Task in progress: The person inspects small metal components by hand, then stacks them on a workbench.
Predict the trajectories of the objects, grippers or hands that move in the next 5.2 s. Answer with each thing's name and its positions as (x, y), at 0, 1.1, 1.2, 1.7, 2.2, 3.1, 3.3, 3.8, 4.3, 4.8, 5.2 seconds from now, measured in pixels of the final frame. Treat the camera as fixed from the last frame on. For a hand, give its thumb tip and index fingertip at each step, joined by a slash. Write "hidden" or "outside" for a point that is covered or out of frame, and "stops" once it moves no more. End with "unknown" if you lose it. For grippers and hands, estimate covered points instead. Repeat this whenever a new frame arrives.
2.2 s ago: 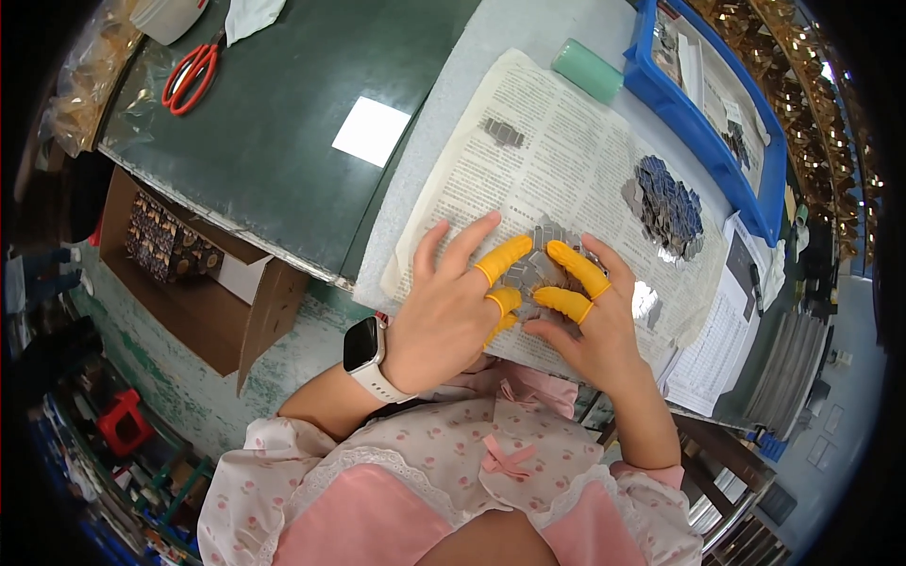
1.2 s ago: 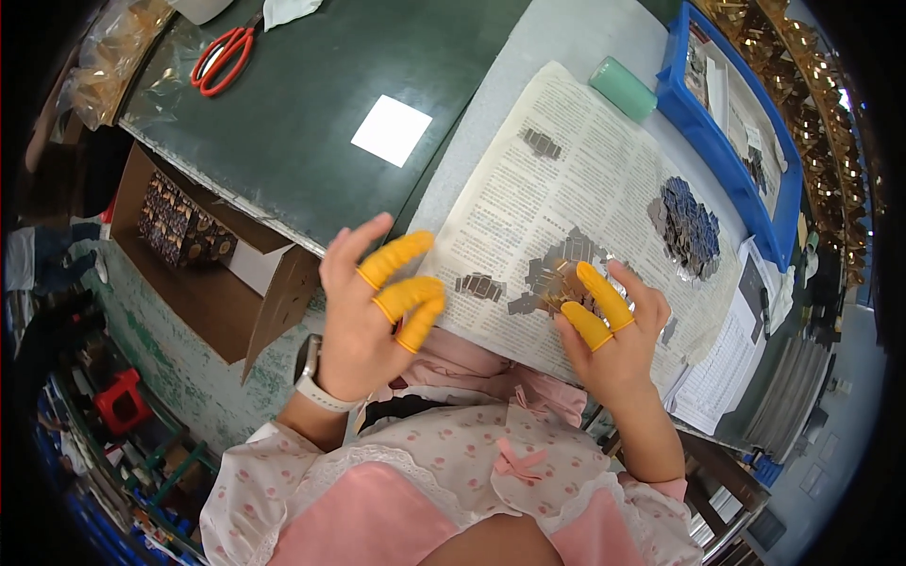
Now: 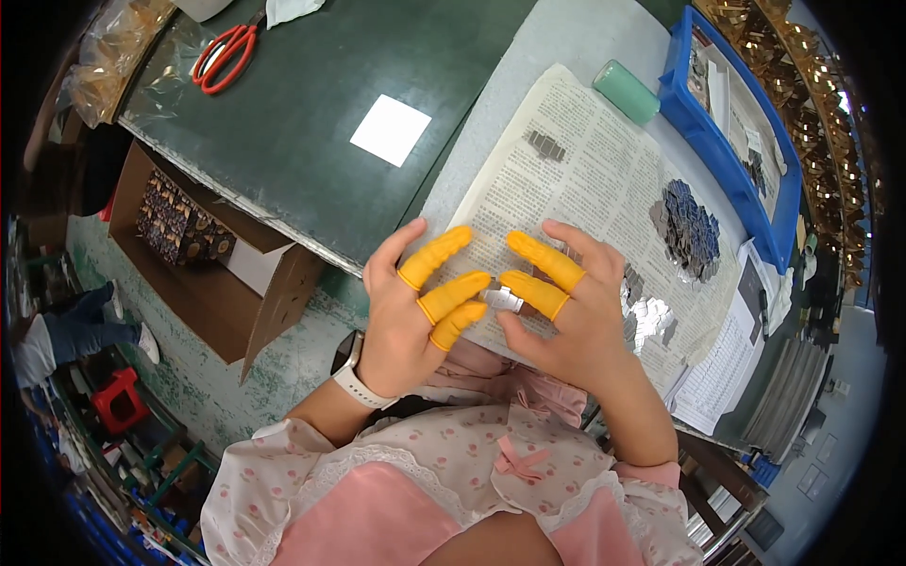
stack of small metal plates: (503, 299) (489, 295) (485, 292) (480, 298) (487, 291) stops
left hand: (465, 307)/(472, 269) (449, 301)/(453, 278) (449, 298)/(451, 276) (449, 306)/(455, 283) (449, 292)/(452, 275) (455, 293)/(455, 273) (452, 296)/(449, 268) (483, 310)/(464, 263) (488, 304)/(467, 260) stops
right hand: (501, 305)/(503, 275) (491, 300)/(500, 271) (490, 302)/(498, 272) (488, 299)/(495, 289) (485, 297)/(497, 281) (494, 302)/(495, 282) (498, 297)/(496, 279) (498, 297)/(506, 284) (497, 299)/(501, 282) (487, 294)/(507, 290) (487, 294)/(510, 295)

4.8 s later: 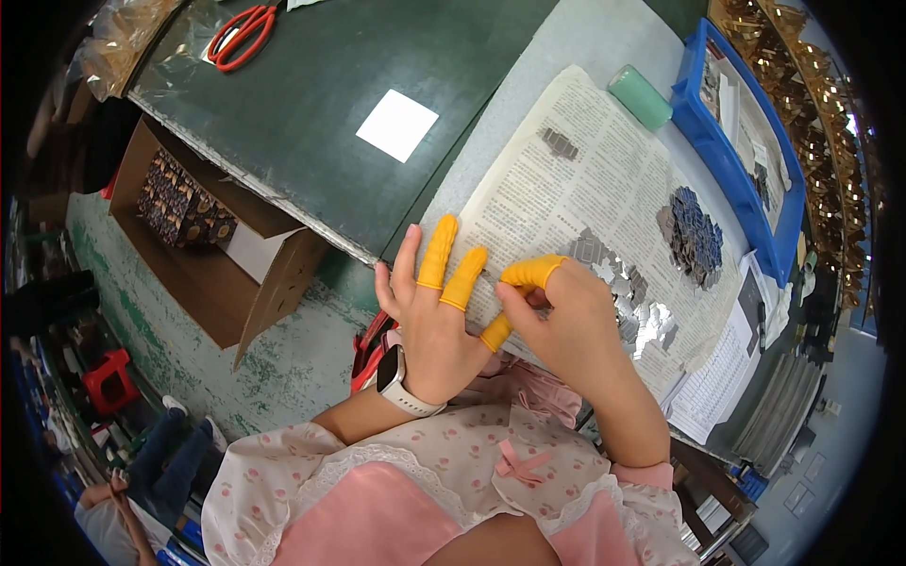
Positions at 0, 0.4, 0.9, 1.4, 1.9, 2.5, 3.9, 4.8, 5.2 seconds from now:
stack of small metal plates: (491, 279) (492, 279) (497, 284) (495, 284) (499, 284) (498, 283) (494, 278) (505, 303) (507, 306)
left hand: (490, 298)/(474, 249) (488, 294)/(472, 247) (491, 296)/(469, 248) (488, 302)/(471, 255) (487, 301)/(473, 258) (484, 302)/(472, 257) (490, 291)/(477, 246) (496, 313)/(488, 269) (500, 318)/(490, 273)
right hand: (493, 287)/(512, 285) (493, 288)/(516, 290) (502, 286)/(517, 284) (497, 288)/(512, 280) (503, 281)/(520, 282) (505, 277)/(519, 277) (500, 285)/(515, 276) (536, 313)/(538, 274) (538, 307)/(540, 281)

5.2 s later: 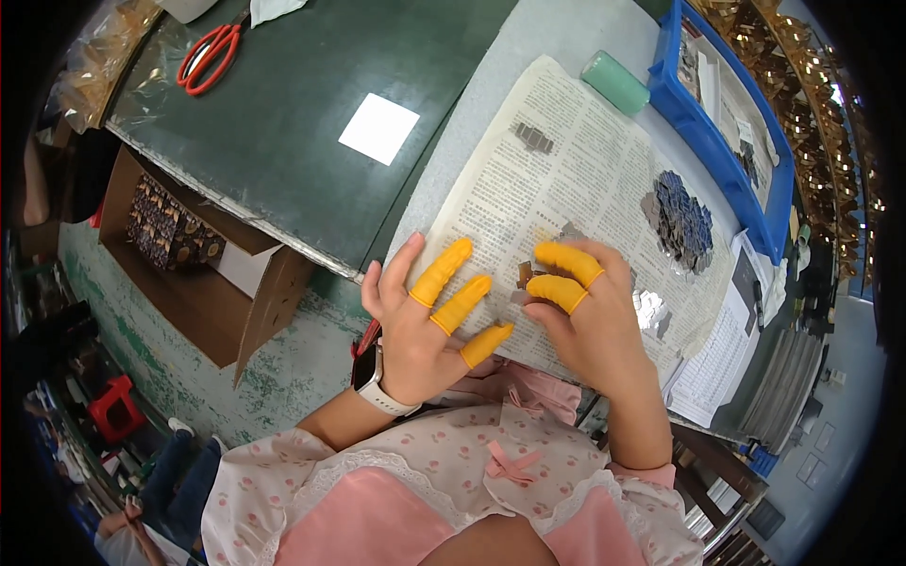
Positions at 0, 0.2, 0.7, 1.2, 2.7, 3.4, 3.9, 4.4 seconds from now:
left hand: (487, 319)/(472, 275) (485, 325)/(472, 280) (481, 325)/(476, 280) (474, 321)/(477, 288) (484, 320)/(484, 285) (475, 309)/(491, 274) stops
right hand: (525, 305)/(524, 279) (534, 308)/(528, 289) (512, 315)/(498, 308) (510, 312)/(500, 297) (492, 324)/(502, 309) (489, 313)/(514, 299) (493, 304)/(518, 311) (557, 248)/(570, 220)

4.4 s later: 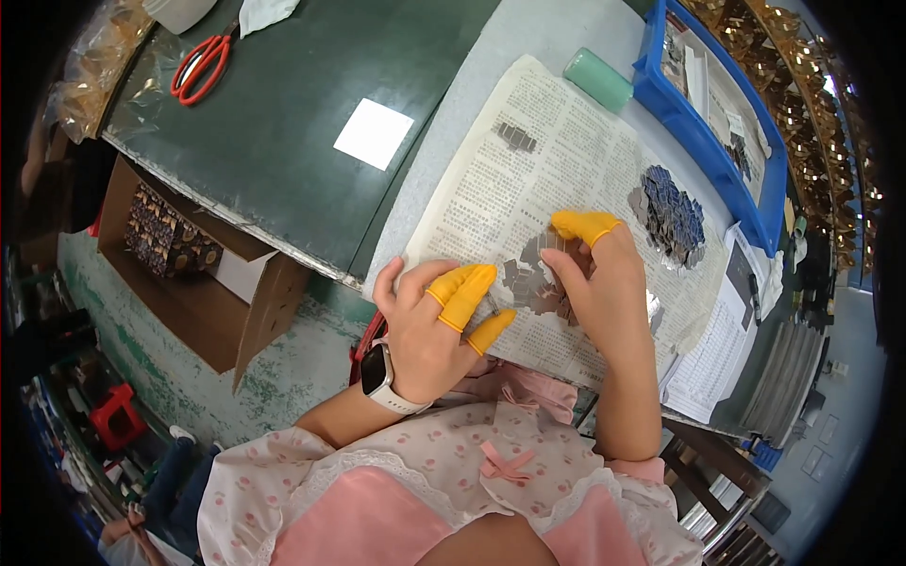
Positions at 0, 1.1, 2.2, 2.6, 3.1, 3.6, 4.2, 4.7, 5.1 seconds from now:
right hand: (543, 245)/(555, 217) (539, 209)/(546, 195) (483, 299)/(489, 273) (489, 280)/(489, 233) (500, 282)/(499, 242) (490, 286)/(499, 261) (520, 238)/(536, 214) (512, 254)/(521, 240) (489, 293)/(494, 277)

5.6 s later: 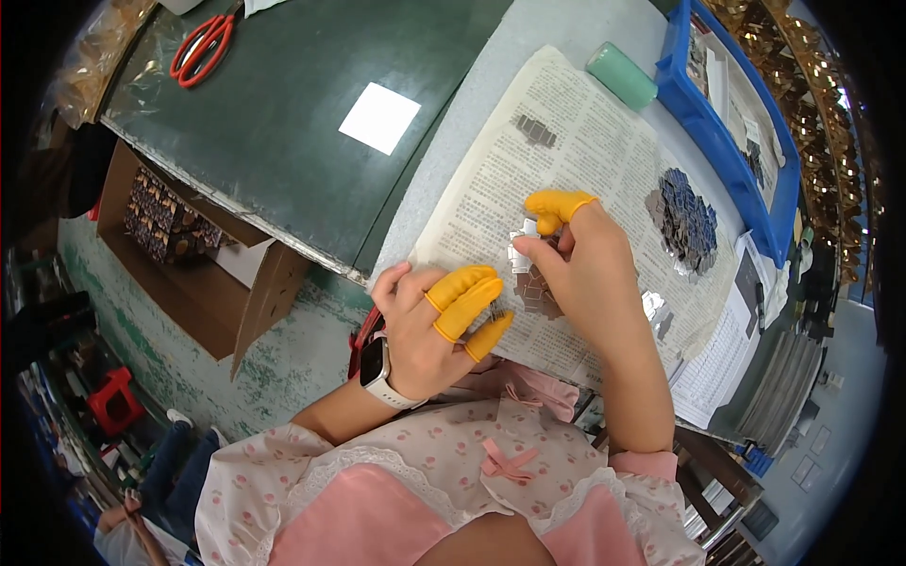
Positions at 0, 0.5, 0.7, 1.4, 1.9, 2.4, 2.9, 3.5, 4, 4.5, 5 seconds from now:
right hand: (516, 235)/(533, 204) (518, 256)/(533, 209) (522, 263)/(531, 217) (530, 260)/(549, 216) (542, 259)/(558, 230) (495, 303)/(509, 293) (524, 267)/(549, 245) (529, 277)/(552, 248) (539, 276)/(560, 235) (556, 286)/(554, 264) (520, 293)/(515, 282)

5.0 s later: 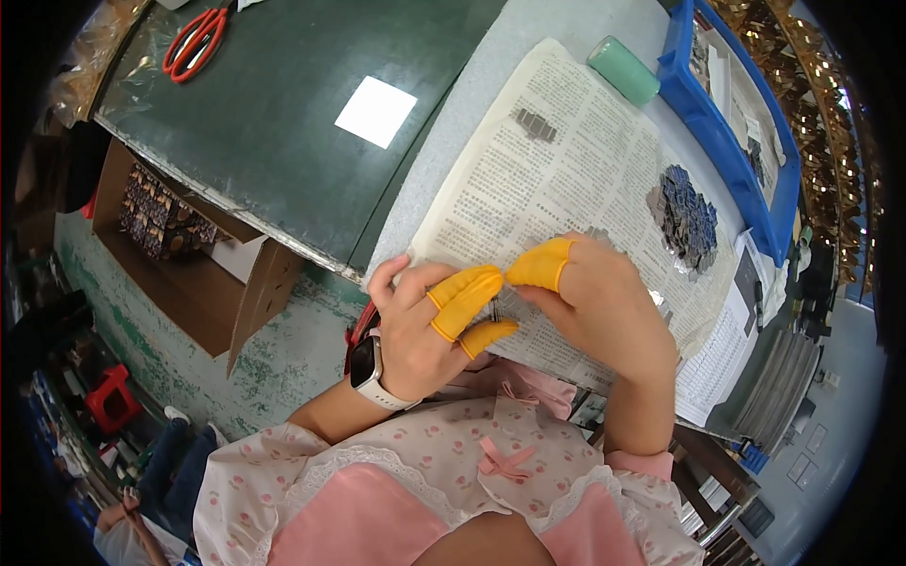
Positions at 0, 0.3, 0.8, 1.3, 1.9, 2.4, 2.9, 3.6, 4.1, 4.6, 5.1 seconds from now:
right hand: (519, 292)/(514, 281) (520, 315)/(511, 272) (511, 291)/(518, 263) (542, 265)/(554, 222) (530, 265)/(535, 225) (513, 314)/(501, 273) (509, 318)/(501, 300) (537, 271)/(552, 222) (530, 281)/(546, 230) (521, 292)/(530, 280) (503, 308)/(510, 295)

